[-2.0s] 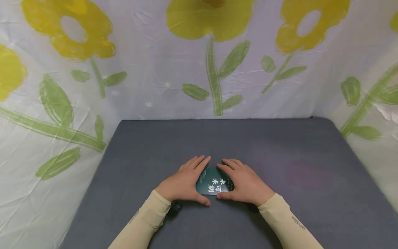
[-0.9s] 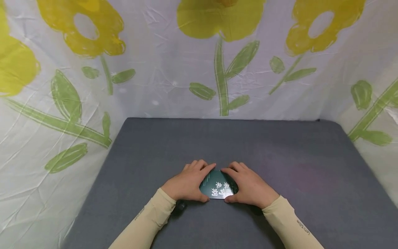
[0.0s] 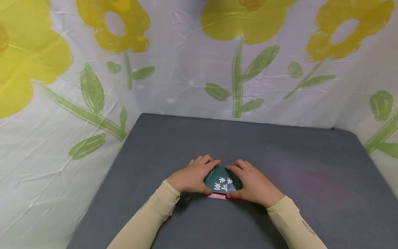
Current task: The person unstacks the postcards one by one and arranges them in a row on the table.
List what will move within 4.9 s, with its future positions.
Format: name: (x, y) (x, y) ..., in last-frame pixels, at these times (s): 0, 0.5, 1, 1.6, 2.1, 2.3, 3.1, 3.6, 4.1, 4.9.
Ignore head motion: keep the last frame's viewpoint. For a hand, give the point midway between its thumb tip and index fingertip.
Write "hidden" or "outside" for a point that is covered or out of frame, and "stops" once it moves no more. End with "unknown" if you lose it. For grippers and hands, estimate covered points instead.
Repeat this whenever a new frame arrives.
green postcard with large white characters: (223, 181) (193, 164) (174, 150) (168, 147) stops
red postcard: (221, 196) (221, 196) (221, 196) (221, 196) (221, 196) (221, 196) (221, 196) (228, 184) (229, 186) (227, 187)
left hand: (213, 176) (185, 160) (167, 146) (161, 144) (160, 143) (161, 141) (217, 179) (216, 180) stops
right hand: (222, 180) (195, 165) (176, 150) (171, 147) (178, 143) (199, 147) (229, 186) (231, 185) (231, 187) (230, 188)

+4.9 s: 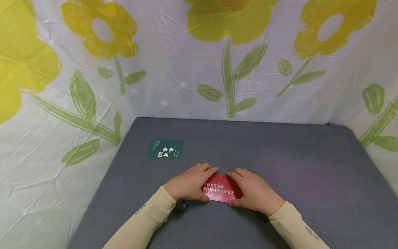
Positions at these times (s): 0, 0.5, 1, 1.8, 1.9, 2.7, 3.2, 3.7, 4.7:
red postcard: (221, 187) (219, 184) (210, 173) (199, 151) stops
left hand: (210, 183) (208, 180) (200, 170) (190, 149) (189, 149) (196, 152) (214, 185) (213, 187) (210, 186)
right hand: (225, 188) (222, 184) (214, 174) (203, 152) (202, 151) (208, 153) (226, 184) (226, 189) (226, 189)

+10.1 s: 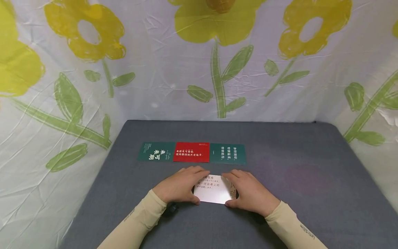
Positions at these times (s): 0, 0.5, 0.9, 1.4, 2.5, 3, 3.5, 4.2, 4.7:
pale pink postcard: (215, 189) (215, 188) (215, 188) (219, 185) (264, 153) stops
left hand: (202, 186) (202, 186) (203, 185) (208, 183) (252, 150) (253, 152) (253, 152) (234, 159) (208, 181)
right hand: (220, 189) (220, 187) (220, 187) (224, 184) (268, 151) (268, 153) (269, 153) (248, 156) (218, 186)

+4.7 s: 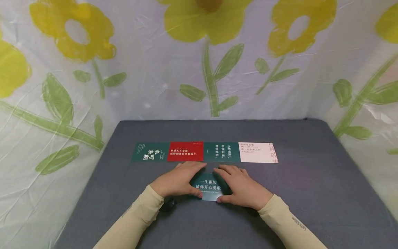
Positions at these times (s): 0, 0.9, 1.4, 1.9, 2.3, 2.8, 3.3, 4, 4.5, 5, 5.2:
green postcard with two text lines: (209, 186) (209, 185) (209, 185) (209, 184) (209, 183) (210, 183) (210, 182) (210, 182) (223, 178) (259, 162) (273, 157)
left hand: (202, 179) (197, 183) (197, 184) (198, 184) (198, 183) (199, 183) (199, 183) (199, 182) (211, 179) (247, 162) (261, 156)
right hand: (212, 184) (214, 187) (214, 186) (213, 185) (214, 184) (213, 185) (213, 185) (214, 184) (225, 179) (263, 163) (274, 158)

